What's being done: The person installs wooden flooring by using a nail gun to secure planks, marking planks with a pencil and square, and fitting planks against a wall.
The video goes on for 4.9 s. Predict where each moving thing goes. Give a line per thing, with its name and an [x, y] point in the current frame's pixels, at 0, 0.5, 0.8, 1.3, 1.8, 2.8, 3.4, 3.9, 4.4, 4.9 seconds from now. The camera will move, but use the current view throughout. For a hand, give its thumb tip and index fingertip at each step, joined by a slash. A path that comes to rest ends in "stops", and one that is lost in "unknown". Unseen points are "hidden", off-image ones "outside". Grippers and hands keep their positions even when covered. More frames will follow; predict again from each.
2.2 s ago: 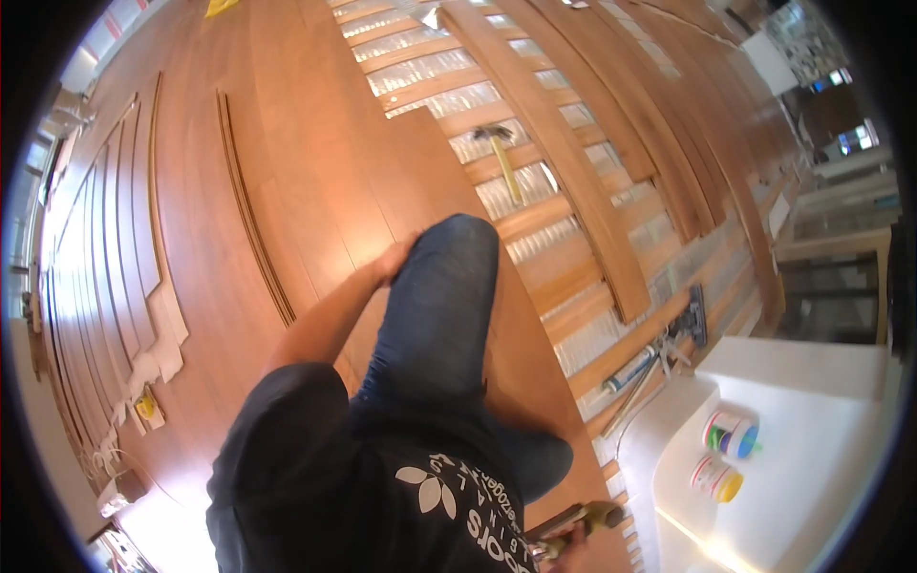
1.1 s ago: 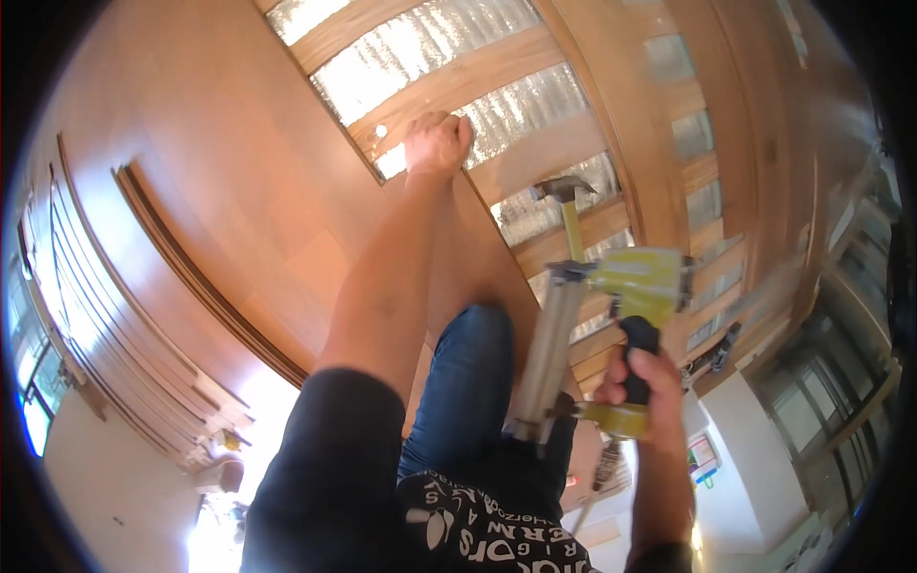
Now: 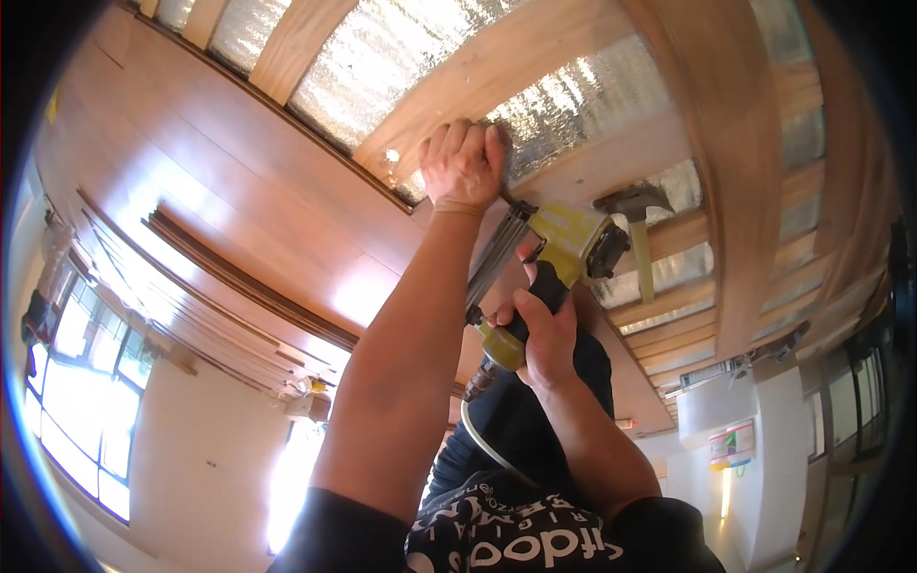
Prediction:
yellow-green pneumatic nail gun: [545, 268] [550, 281] [555, 290] [579, 324] [590, 325] [596, 341] [618, 364] [617, 366] [619, 370] [627, 380]
left hand: [492, 130]/[485, 141] [490, 126]/[484, 135] [487, 126]/[480, 134] [480, 123]/[471, 131] [477, 116]/[466, 118] [476, 108]/[462, 105] [614, 282]/[603, 284] [626, 283]/[612, 285] [620, 276]/[609, 274] [619, 275]/[606, 272]
right hand: [519, 294]/[526, 258] [520, 311]/[532, 271] [526, 317]/[537, 279] [553, 350]/[566, 311] [569, 349]/[578, 316] [579, 358]/[588, 331] [604, 376]/[609, 351] [603, 379]/[610, 356] [604, 385]/[609, 362] [613, 393]/[620, 371]

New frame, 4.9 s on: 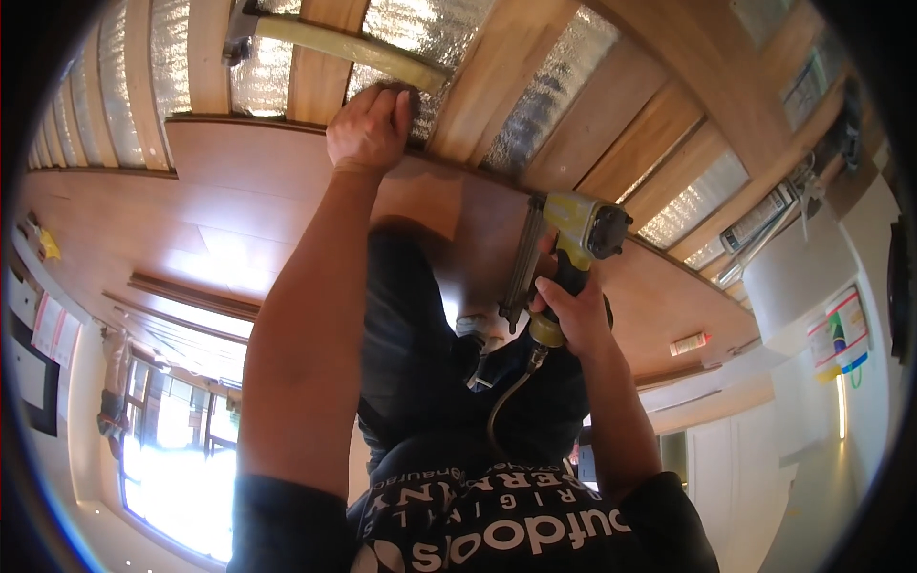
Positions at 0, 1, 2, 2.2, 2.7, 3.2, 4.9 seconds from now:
yellow-green pneumatic nail gun: [566, 255] [607, 275] [646, 283] [648, 283] [652, 284] [650, 287] [702, 310]
left hand: [405, 92]/[395, 102] [395, 92]/[386, 97] [384, 91]/[380, 91] [385, 92]/[380, 95] [383, 91]/[381, 97] [567, 152]/[553, 153] [551, 148]/[535, 147]
right hand: [540, 285]/[548, 243] [590, 298]/[593, 266] [632, 305]/[634, 271] [633, 307]/[632, 277] [637, 305]/[640, 270] [634, 311]/[636, 283] [691, 326]/[692, 304]

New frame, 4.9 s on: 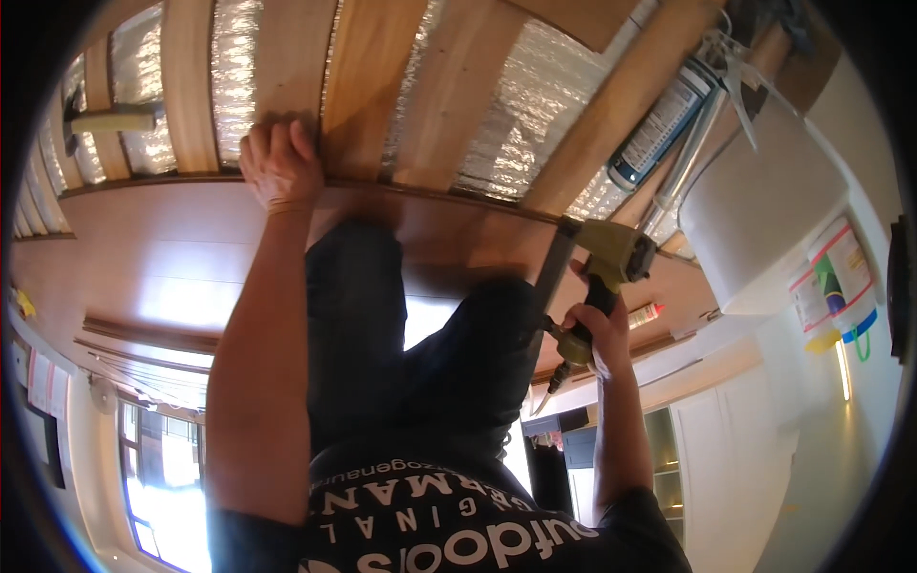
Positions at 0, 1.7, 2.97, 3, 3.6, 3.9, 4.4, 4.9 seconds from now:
yellow-green pneumatic nail gun: [596, 279] [612, 289] [645, 287] [644, 286] [658, 290] [649, 282] [649, 334] [481, 432]
left hand: [299, 120]/[292, 125] [290, 116]/[281, 117] [274, 115]/[262, 107] [274, 115]/[262, 107] [274, 113]/[262, 104] [272, 114]/[260, 104] [287, 108]/[275, 104] [315, 85]/[306, 74]
right hand: [578, 305]/[582, 272] [597, 314]/[603, 280] [640, 306]/[639, 277] [639, 304]/[638, 275] [650, 307]/[651, 280] [645, 302]/[644, 272] [637, 347]/[646, 328] [473, 438]/[477, 430]

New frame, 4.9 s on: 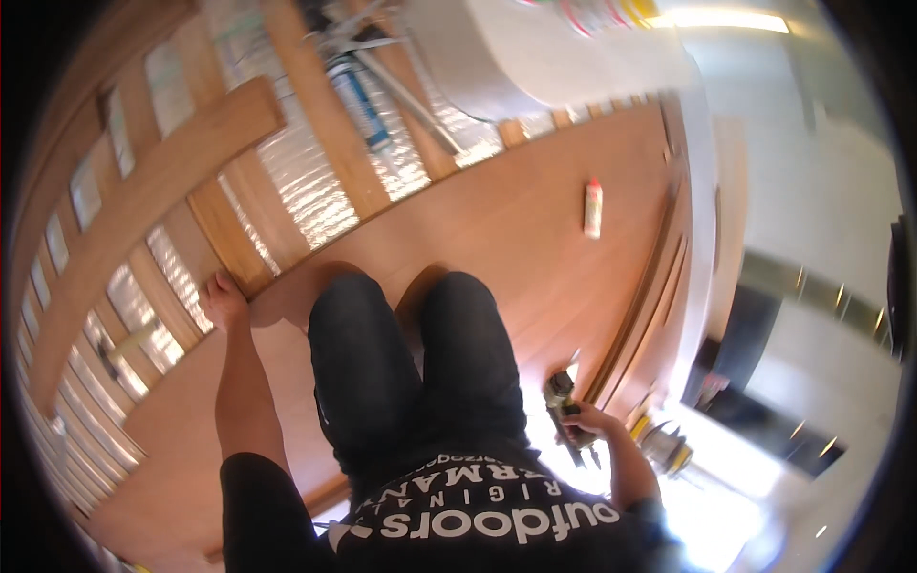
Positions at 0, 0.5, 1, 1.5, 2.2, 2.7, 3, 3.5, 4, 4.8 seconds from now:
yellow-green pneumatic nail gun: [566, 411] [513, 449] [554, 385] [553, 372] stops
left hand: [221, 274]/[215, 274] [210, 351]/[208, 345] [290, 354]/[287, 341] [334, 400]/[332, 389] [302, 395]/[302, 388] [318, 379]/[311, 365] [312, 383]/[307, 376] [320, 402]/[317, 397] [310, 375]/[299, 360] [321, 372]/[312, 357]
right hand: [559, 421]/[560, 413] [502, 453]/[508, 443] [537, 387]/[555, 384] [539, 365]/[558, 367] [527, 360]/[535, 355] [528, 357]/[539, 346] [527, 352]/[534, 341] [529, 351]/[533, 341] [523, 350]/[534, 340] [529, 356]/[534, 345]

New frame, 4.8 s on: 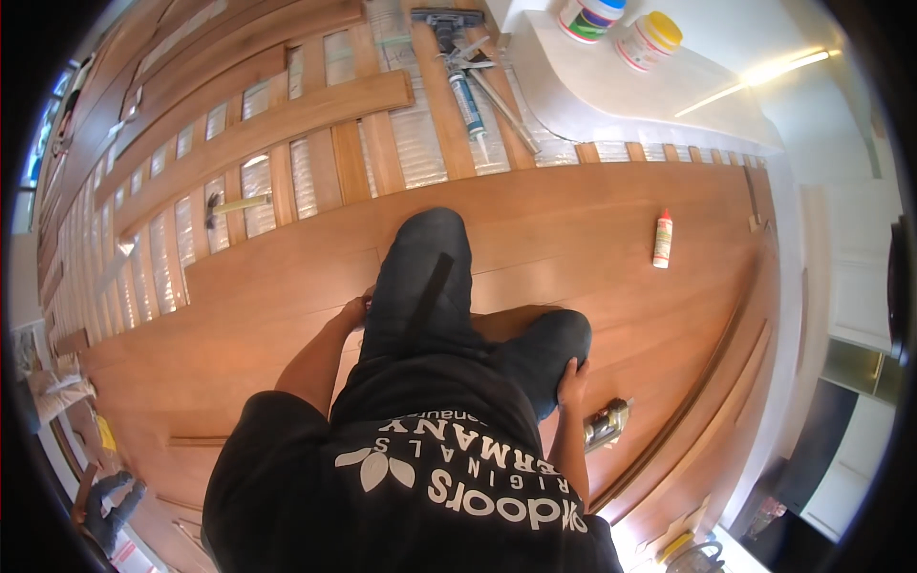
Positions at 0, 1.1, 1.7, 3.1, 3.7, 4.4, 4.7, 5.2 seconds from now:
white glue bottle with red cap: [662, 239] [662, 239] [662, 239] [667, 225] [715, 376] [680, 366] [690, 373] [690, 373]
left hand: [376, 314]/[376, 300] [370, 287]/[369, 283] [367, 276]/[368, 277] [478, 230]/[468, 226] [485, 229]/[474, 228] [657, 136]/[640, 130] [710, 164]/[699, 160] [726, 190]/[724, 190]
right hand: [573, 357]/[584, 357] [565, 349]/[579, 352] [560, 350]/[576, 355] [650, 239]/[666, 242] [692, 379]/[697, 385] [666, 368]/[673, 376] [696, 362]/[701, 365] [767, 252]/[769, 253]

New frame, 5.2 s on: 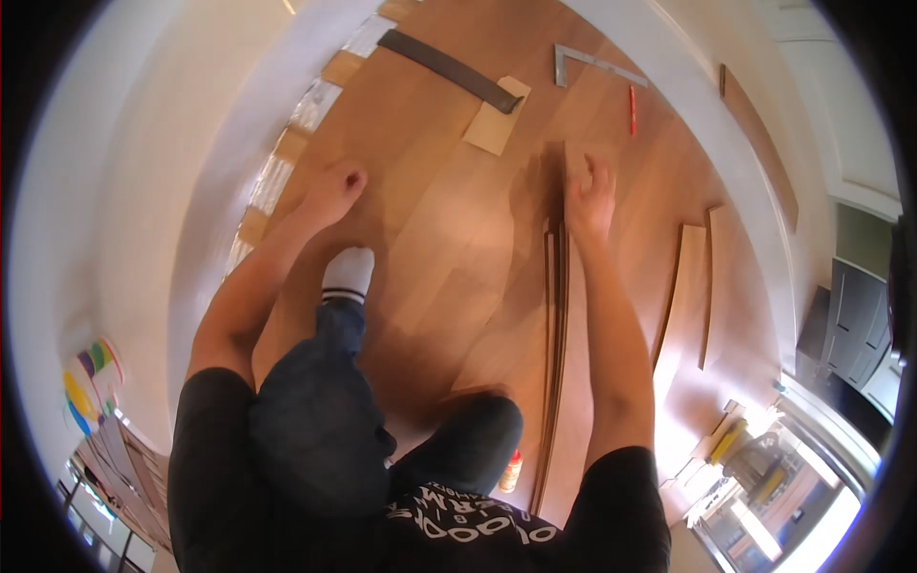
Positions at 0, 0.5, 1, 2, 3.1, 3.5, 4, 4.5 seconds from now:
red pencil: [632, 110] [632, 110] [590, 66] [344, 176] [372, 193] [358, 196] [308, 174] [305, 178]
metal try square: [587, 60] [587, 60] [585, 53] [279, 175] [310, 199] [311, 197] [306, 197] [301, 195]
left hand: [362, 182]/[360, 183] [428, 95]/[419, 99] [434, 91]/[421, 95] [279, 201]/[295, 199] [286, 203]/[278, 189] stops
right hand: [579, 174]/[593, 160] [630, 134]/[645, 127] [587, 77]/[597, 82] [351, 189]/[359, 168] [387, 197]/[388, 185] [375, 190]/[378, 188] [319, 171]/[323, 170] [315, 179]/[319, 173]

